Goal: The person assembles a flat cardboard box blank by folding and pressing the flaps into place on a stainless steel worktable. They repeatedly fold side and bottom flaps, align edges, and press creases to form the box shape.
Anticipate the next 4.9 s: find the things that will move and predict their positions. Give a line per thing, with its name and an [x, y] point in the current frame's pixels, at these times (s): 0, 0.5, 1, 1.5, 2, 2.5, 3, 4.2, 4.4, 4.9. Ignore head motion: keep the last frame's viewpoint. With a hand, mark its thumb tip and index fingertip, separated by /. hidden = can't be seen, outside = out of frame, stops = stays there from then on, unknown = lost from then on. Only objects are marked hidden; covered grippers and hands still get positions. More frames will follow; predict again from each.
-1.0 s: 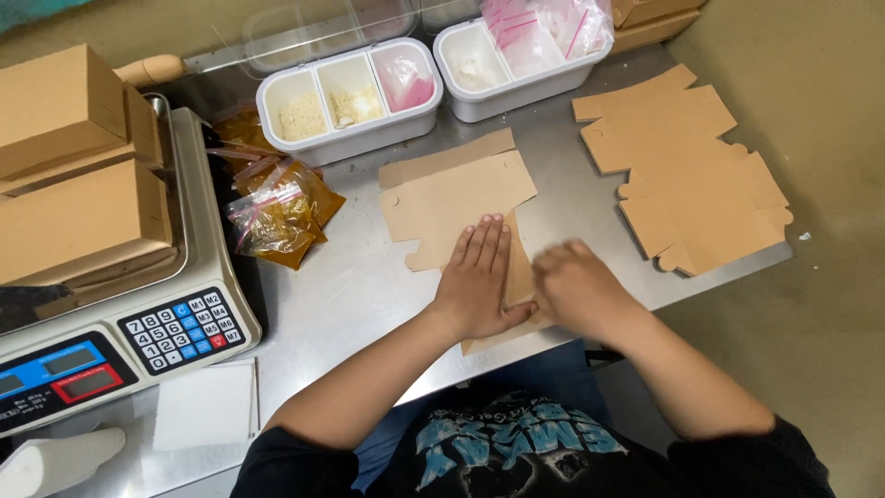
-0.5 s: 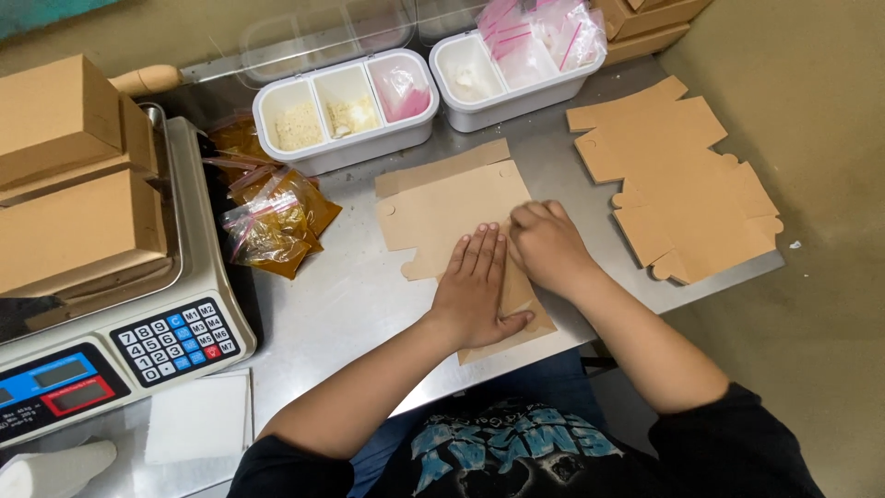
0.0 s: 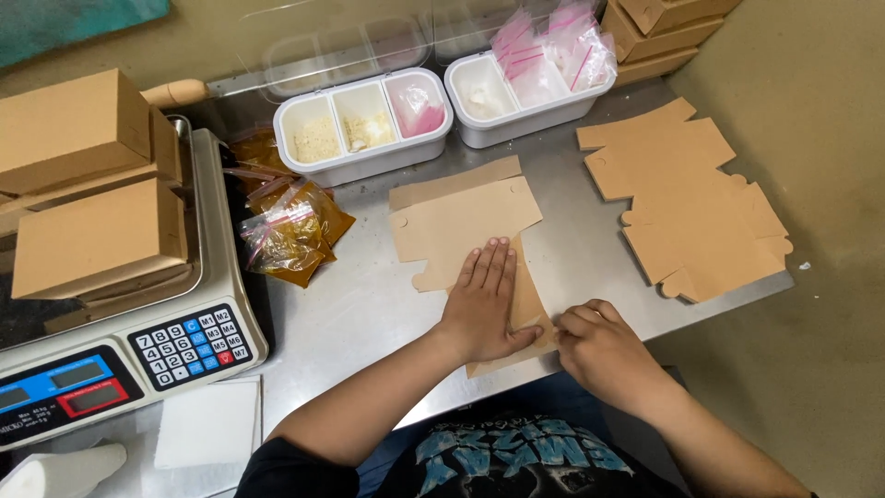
left hand: [541, 332]/[511, 256] [539, 333]/[510, 257] [539, 331]/[512, 256] [540, 331]/[511, 256] [541, 332]/[512, 256] [540, 330]/[512, 254] [541, 330]/[511, 249] [473, 340]/[453, 307] [443, 316]/[407, 275] [459, 341]/[444, 275]
right hand: [558, 341]/[564, 345] [525, 266]/[532, 267] [533, 283]/[540, 284] [556, 337]/[560, 336] [524, 253]/[529, 255] [544, 320]/[549, 319] [515, 270]/[525, 257] [479, 341]/[463, 285] [479, 340]/[463, 285] [487, 338]/[465, 285]

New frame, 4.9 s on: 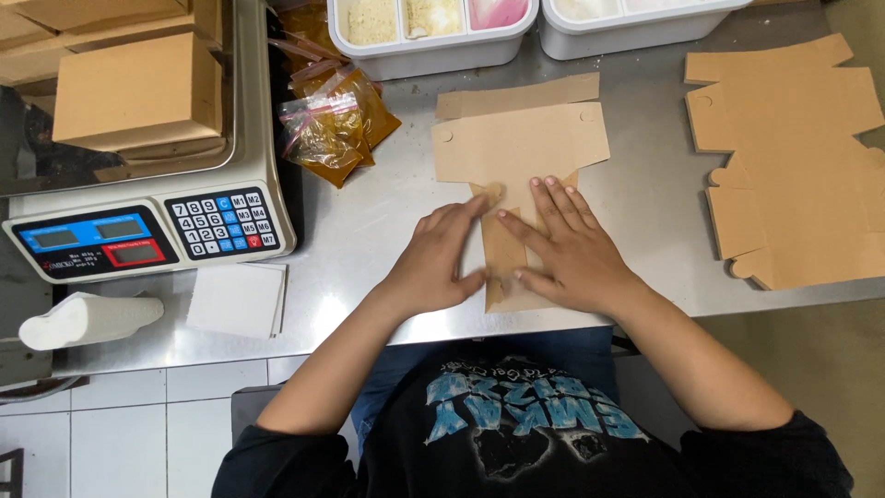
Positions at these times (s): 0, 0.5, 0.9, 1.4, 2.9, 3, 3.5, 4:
left hand: [484, 276]/[483, 202] [498, 286]/[490, 209] [493, 294]/[482, 234] [515, 321]/[489, 258] [523, 368]/[489, 303] [520, 346]/[488, 285] [517, 278]/[481, 227] [521, 289]/[484, 236]
right hand: [514, 278]/[504, 217] [497, 296]/[499, 210] [501, 291]/[493, 212] stops

